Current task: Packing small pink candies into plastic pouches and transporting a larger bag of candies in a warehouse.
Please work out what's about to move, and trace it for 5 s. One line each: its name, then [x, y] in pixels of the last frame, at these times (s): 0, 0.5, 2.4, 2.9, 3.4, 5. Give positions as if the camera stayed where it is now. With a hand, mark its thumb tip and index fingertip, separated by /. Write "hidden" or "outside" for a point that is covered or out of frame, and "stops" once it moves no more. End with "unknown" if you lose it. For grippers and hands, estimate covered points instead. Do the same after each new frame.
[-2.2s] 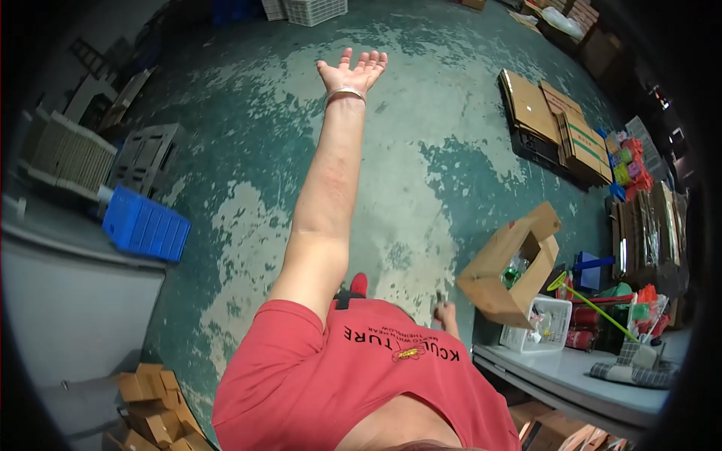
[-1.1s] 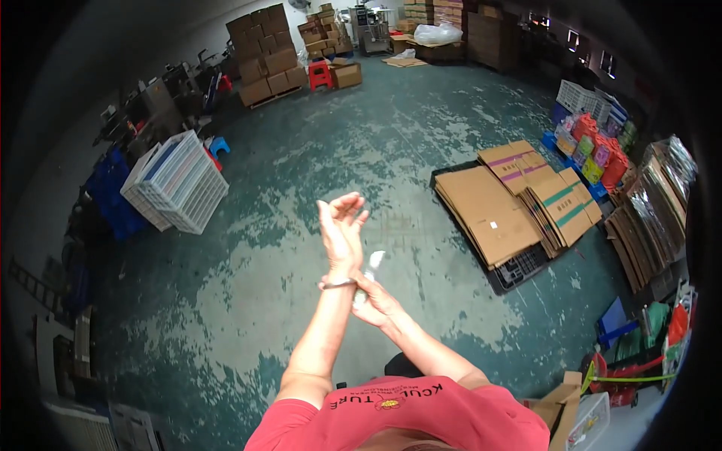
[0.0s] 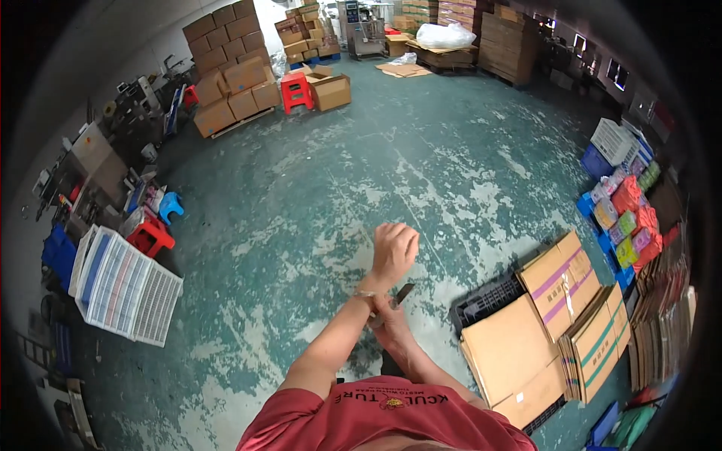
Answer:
small metal knife: [398, 299] [403, 192] [405, 75] [382, 61] [365, 52] [311, 40]
left hand: [410, 234]/[409, 234] [315, 212]/[314, 215] [357, 83]/[358, 83] [346, 66]/[346, 67] [338, 63]/[338, 63] [286, 48]/[286, 50]
right hand: [375, 295]/[374, 299] [400, 189]/[407, 200] [404, 76]/[404, 76] [391, 69]/[392, 71] [366, 51]/[367, 53] [310, 40]/[311, 41]

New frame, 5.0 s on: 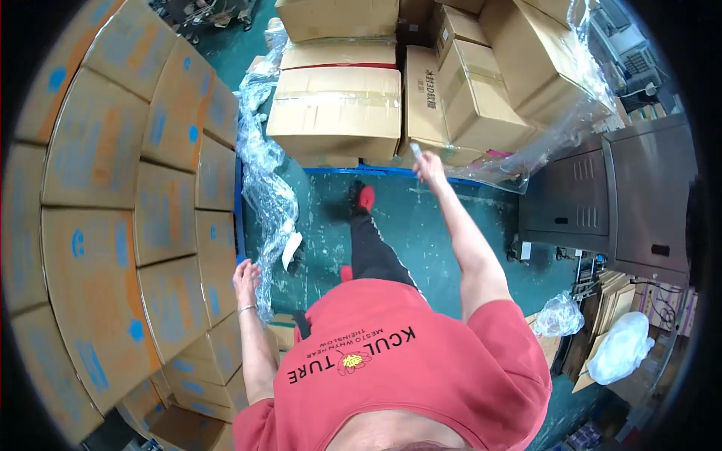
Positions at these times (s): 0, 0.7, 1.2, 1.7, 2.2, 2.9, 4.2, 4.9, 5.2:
small metal knife: [416, 153] [409, 108] [403, 149] [338, 85] [276, 109] [286, 103] [363, 117] [360, 112] [359, 109]
taped brown cardboard candy box: [336, 113] [336, 113] [335, 112] [332, 107] [324, 106] [328, 98] [335, 107] [326, 99] [329, 105]
left hand: [250, 266]/[251, 264] [263, 197]/[264, 201] [284, 135]/[271, 130] [282, 126]/[273, 127] [285, 126]/[283, 128] [286, 117]/[287, 120] [306, 126]/[310, 125] [309, 105]/[309, 93] [313, 125]/[314, 128]
right hand: [416, 156]/[413, 160] [409, 107]/[410, 109] [407, 150]/[409, 153] [345, 83]/[348, 86] [277, 99]/[278, 100] [295, 101]/[293, 103] [375, 119]/[368, 113] [364, 101]/[361, 101] [364, 120]/[358, 113]

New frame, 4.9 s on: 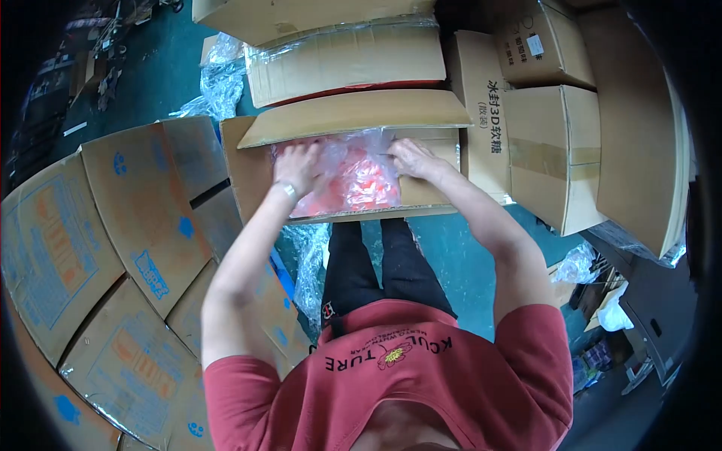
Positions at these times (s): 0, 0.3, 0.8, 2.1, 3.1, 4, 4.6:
small metal knife: [398, 164] [396, 162] [392, 157] [391, 176] [297, 176] hidden hidden
taped brown cardboard candy box: [347, 161] [351, 160] [355, 153] [362, 167] [352, 165] stops
large clear bag of pink candies: [347, 176] [347, 176] [347, 176] [352, 166] [321, 170] [319, 182] [318, 172]
left hand: [323, 174]/[314, 148] [339, 202]/[340, 200] [396, 117]/[400, 91] [316, 209]/[316, 203] [274, 187]/[279, 179] [263, 162]/[267, 154] [265, 170]/[263, 161]
right hand: [402, 151]/[396, 145] [404, 171]/[393, 158] [402, 158]/[388, 146] [403, 177]/[391, 157] [294, 186]/[294, 172] [433, 178]/[458, 148] [423, 130]/[422, 120]

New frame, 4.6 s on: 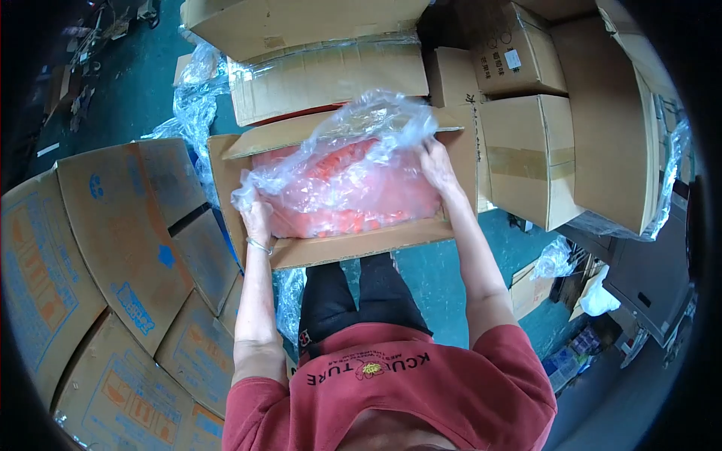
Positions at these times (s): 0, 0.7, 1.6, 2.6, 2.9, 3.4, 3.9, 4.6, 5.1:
taped brown cardboard candy box: [344, 184] [349, 183] [351, 186] [347, 234] [368, 282] [405, 304] [406, 319] [498, 298] [498, 298]
large clear bag of pink candies: [344, 183] [351, 188] [350, 195] [370, 281] [387, 327] [424, 342] [434, 356] [503, 368] [516, 332]
left hand: [255, 188]/[252, 179] [250, 177]/[255, 169] [262, 184]/[264, 182] [255, 256]/[271, 243] [332, 279]/[339, 270] [435, 294]/[434, 290] [450, 319]/[447, 316] [534, 332]/[523, 327] [576, 303]/[572, 282]
right hand: [417, 146]/[415, 136] [420, 188]/[434, 141] [417, 187]/[414, 175] [456, 280]/[454, 272] [435, 352]/[437, 345] [434, 374]/[435, 371] [434, 388]/[435, 386] [484, 406]/[487, 403] [492, 372]/[496, 371]

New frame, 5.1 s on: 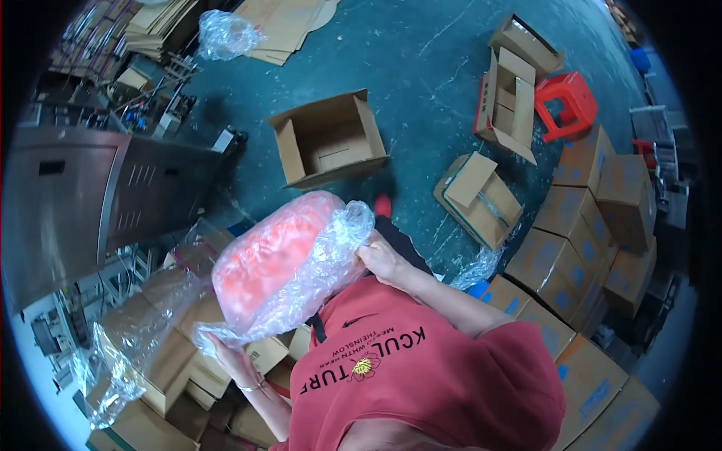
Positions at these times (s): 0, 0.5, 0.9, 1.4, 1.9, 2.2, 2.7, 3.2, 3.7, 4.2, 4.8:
large clear bag of pink candies: [287, 266] [333, 126] [447, 46] outside outside outside outside outside hidden hidden hidden
left hand: [204, 332]/[204, 321] [235, 205]/[235, 195] [386, 32]/[393, 50] outside outside outside unknown
right hand: [355, 247]/[348, 249] [400, 108]/[392, 110] [505, 73]/[503, 70] [549, 7]/[544, 2] outside outside outside outside [598, 1]/outside unknown

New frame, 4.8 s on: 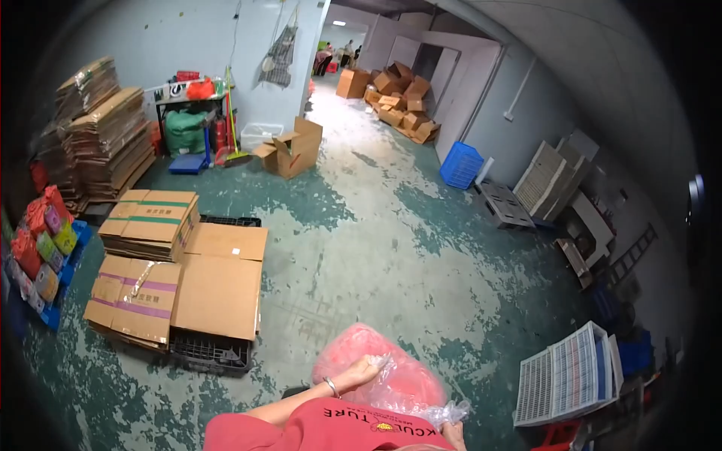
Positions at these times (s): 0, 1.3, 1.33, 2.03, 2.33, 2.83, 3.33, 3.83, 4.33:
large clear bag of pink candies: [381, 370] [371, 149] [370, 146] [368, 116] [365, 103] [365, 94] [357, 83] [353, 77] [347, 73]
left hand: [389, 361]/[383, 372] [375, 136]/[373, 142] [375, 134]/[373, 139] [369, 110]/[368, 113] [368, 96]/[366, 100] [365, 87]/[364, 91] [360, 77]/[359, 80] [354, 74]/[353, 77] [349, 69]/[348, 71]
right hand: [446, 421]/[443, 423] [406, 169]/[408, 175] [405, 166]/[407, 172] [394, 124]/[394, 126] [388, 111]/[389, 114] [382, 100]/[383, 101] [374, 87]/[374, 88] [367, 79]/[367, 79] [361, 75]/[361, 76]

